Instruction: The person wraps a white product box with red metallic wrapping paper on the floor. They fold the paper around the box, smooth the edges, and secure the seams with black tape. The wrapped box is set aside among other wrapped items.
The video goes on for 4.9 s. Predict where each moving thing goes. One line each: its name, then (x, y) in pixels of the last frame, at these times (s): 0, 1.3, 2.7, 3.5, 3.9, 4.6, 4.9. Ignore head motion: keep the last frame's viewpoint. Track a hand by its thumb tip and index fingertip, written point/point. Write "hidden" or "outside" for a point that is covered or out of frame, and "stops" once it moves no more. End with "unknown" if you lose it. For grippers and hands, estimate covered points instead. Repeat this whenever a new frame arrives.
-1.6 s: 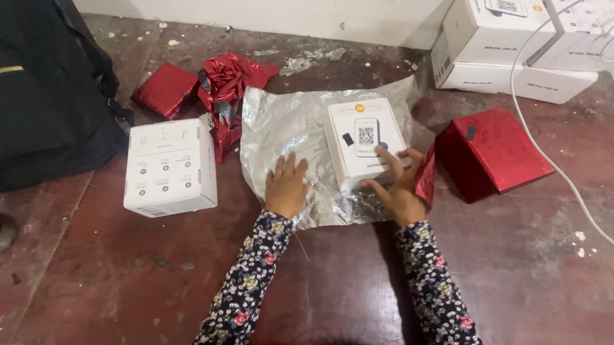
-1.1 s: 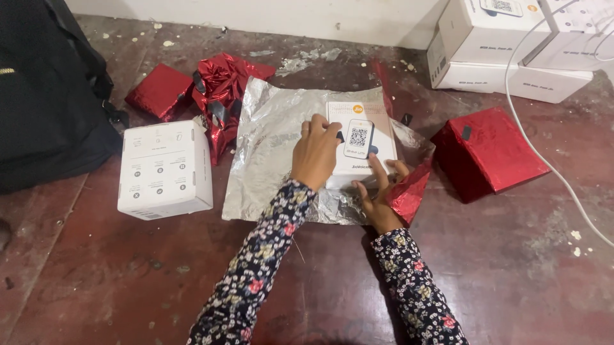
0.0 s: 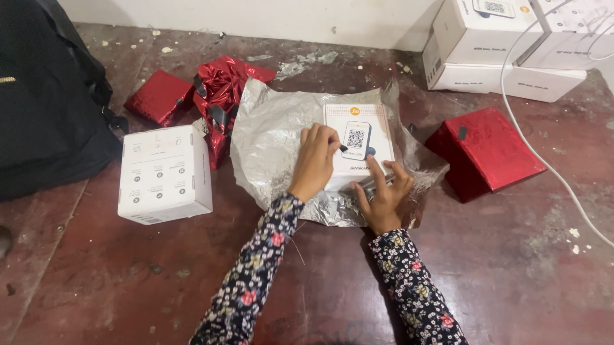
red and silver metallic wrapping sheet: (312, 158) (331, 158) (339, 152) (339, 152) (311, 153) stops
short piece of black tape: (342, 148) (324, 163) (495, 154) (491, 162) stops
left hand: (338, 144)/(335, 141) (316, 161)/(315, 161) (368, 182)/(362, 151) (319, 168)/(308, 147) (339, 177)/(319, 152) (334, 174)/(319, 148) (355, 145)/(341, 135)
right hand: (352, 182)/(370, 157) (484, 194)/(485, 197) (503, 156)/(510, 160) (427, 174)/(457, 160) (386, 184)/(402, 160) (376, 217)/(377, 213) (380, 225)/(375, 217)

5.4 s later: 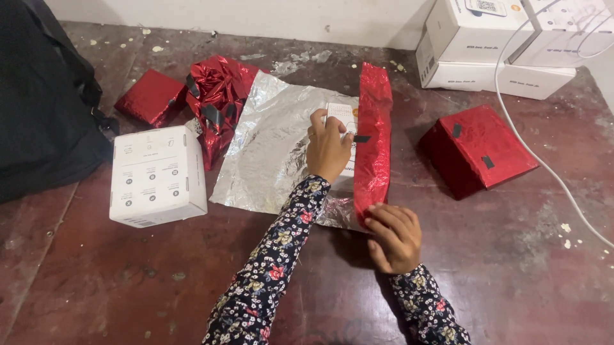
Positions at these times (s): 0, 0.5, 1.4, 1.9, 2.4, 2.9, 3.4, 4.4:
white product box with QR code picture: (347, 144) (347, 144) (343, 140) (351, 145) (353, 144) (343, 144) (354, 146) (366, 146)
red and silver metallic wrapping sheet: (307, 151) (305, 152) (300, 152) (308, 152) (309, 151) (315, 156) (317, 156) (351, 186)
left hand: (351, 136)/(340, 131) (343, 137)/(340, 127) (333, 140)/(336, 125) (308, 133)/(311, 123) (321, 169)/(323, 145) (327, 170)/(322, 151) (326, 175)/(323, 153) (340, 174)/(313, 144)
right hand: (372, 236)/(372, 218) (409, 194)/(410, 175) (347, 140)/(353, 141) (378, 115)/(379, 116) (372, 115)/(373, 118) (345, 152)/(343, 144) (377, 149)/(380, 119) (398, 167)/(373, 148)

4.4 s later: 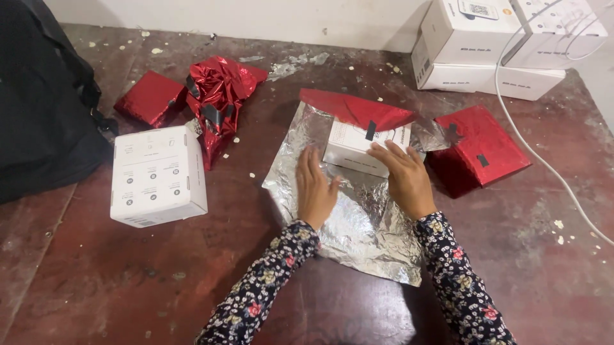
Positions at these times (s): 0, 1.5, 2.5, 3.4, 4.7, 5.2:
white product box with QR code picture: (365, 148) (356, 160) (351, 162) (347, 162) hidden (361, 152)
red and silver metallic wrapping sheet: (350, 187) (348, 194) (343, 197) (340, 197) (352, 167) (359, 168)
left hand: (340, 175)/(313, 146) (286, 125)/(268, 107) (347, 174)/(351, 124) (348, 175)/(342, 137) (338, 124)/(331, 152) (327, 174)/(325, 167)
right hand: (396, 168)/(372, 149) (455, 153)/(449, 153) (349, 180)/(356, 133) (351, 184)/(345, 155) (387, 146)/(388, 139) (392, 156)/(394, 158)

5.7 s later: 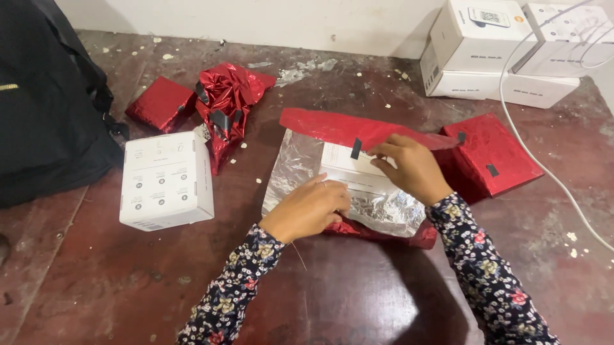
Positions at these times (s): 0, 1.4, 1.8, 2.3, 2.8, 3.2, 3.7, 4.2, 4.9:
red and silver metallic wrapping sheet: (361, 187) (362, 169) (364, 158) (368, 155) (371, 150) (370, 153) (366, 153) stops
left hand: (338, 221)/(339, 214) (342, 155)/(336, 149) (345, 135)/(340, 127) (346, 126)/(345, 120) (349, 123)/(343, 116) (346, 124)/(343, 117) (344, 124)/(344, 121) (346, 122)/(345, 116) (343, 108)/(341, 105)
right hand: (376, 161)/(373, 151) (488, 177)/(495, 166) (378, 175)/(376, 158) (431, 137)/(448, 117) (483, 131)/(470, 135) (449, 148)/(455, 136) (464, 138)/(472, 135) (357, 156)/(363, 131) (359, 151)/(363, 124)

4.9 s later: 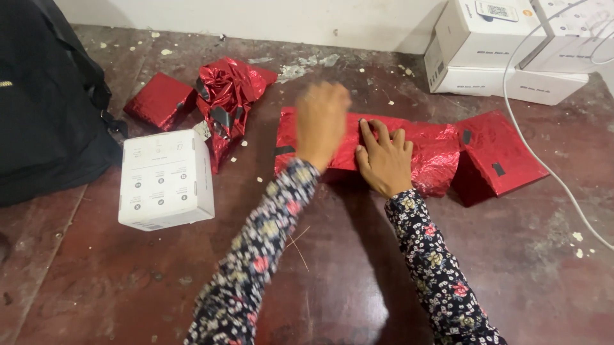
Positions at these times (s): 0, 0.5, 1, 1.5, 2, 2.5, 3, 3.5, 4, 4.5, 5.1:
red and silver metallic wrapping sheet: (365, 149) (365, 151) (365, 150) (364, 149) (364, 150) (369, 176) (368, 176) (369, 177) (372, 177) (374, 157) (383, 151)
left hand: (343, 106)/(341, 102) (357, 144)/(352, 125) (356, 147)/(350, 125) (353, 148)/(350, 124) (357, 137)/(352, 108) (357, 164)/(330, 159) (349, 155)/(333, 152) (353, 159)/(336, 153) (350, 161)/(343, 158) (350, 165)/(332, 137) (346, 184)/(330, 128)
right hand: (360, 149)/(364, 121) (362, 140)/(361, 117) (362, 137)/(361, 120) (367, 137)/(362, 122) (365, 138)/(363, 115) (385, 146)/(377, 132) (380, 155)/(375, 142) (384, 157)/(383, 141) (398, 157)/(402, 149) (398, 165)/(419, 126) (400, 178)/(410, 140)

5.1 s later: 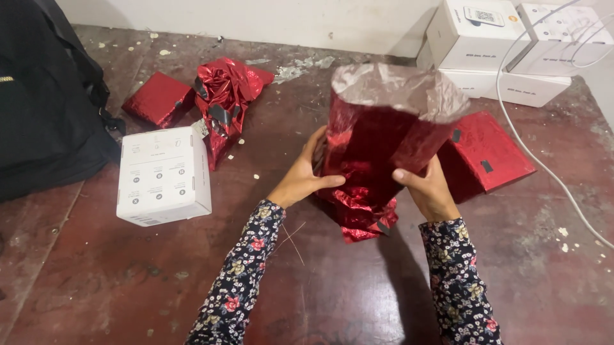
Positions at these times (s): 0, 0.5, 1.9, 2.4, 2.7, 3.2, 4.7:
red and silver metallic wrapping sheet: (379, 149) (360, 167) (367, 182) (369, 177) (371, 167) (367, 153) (370, 151)
left hand: (343, 180)/(327, 125) (311, 175)/(300, 119) (339, 187)/(323, 131) (346, 173)/(330, 131) (332, 150)/(288, 115) (382, 186)/(373, 156) (375, 178)/(371, 151)
right hand: (396, 174)/(405, 137) (380, 190)/(418, 141) (373, 217)/(377, 192) (385, 190)/(387, 159) (384, 176)/(386, 156) (385, 153)/(389, 139) (366, 192)/(372, 145)

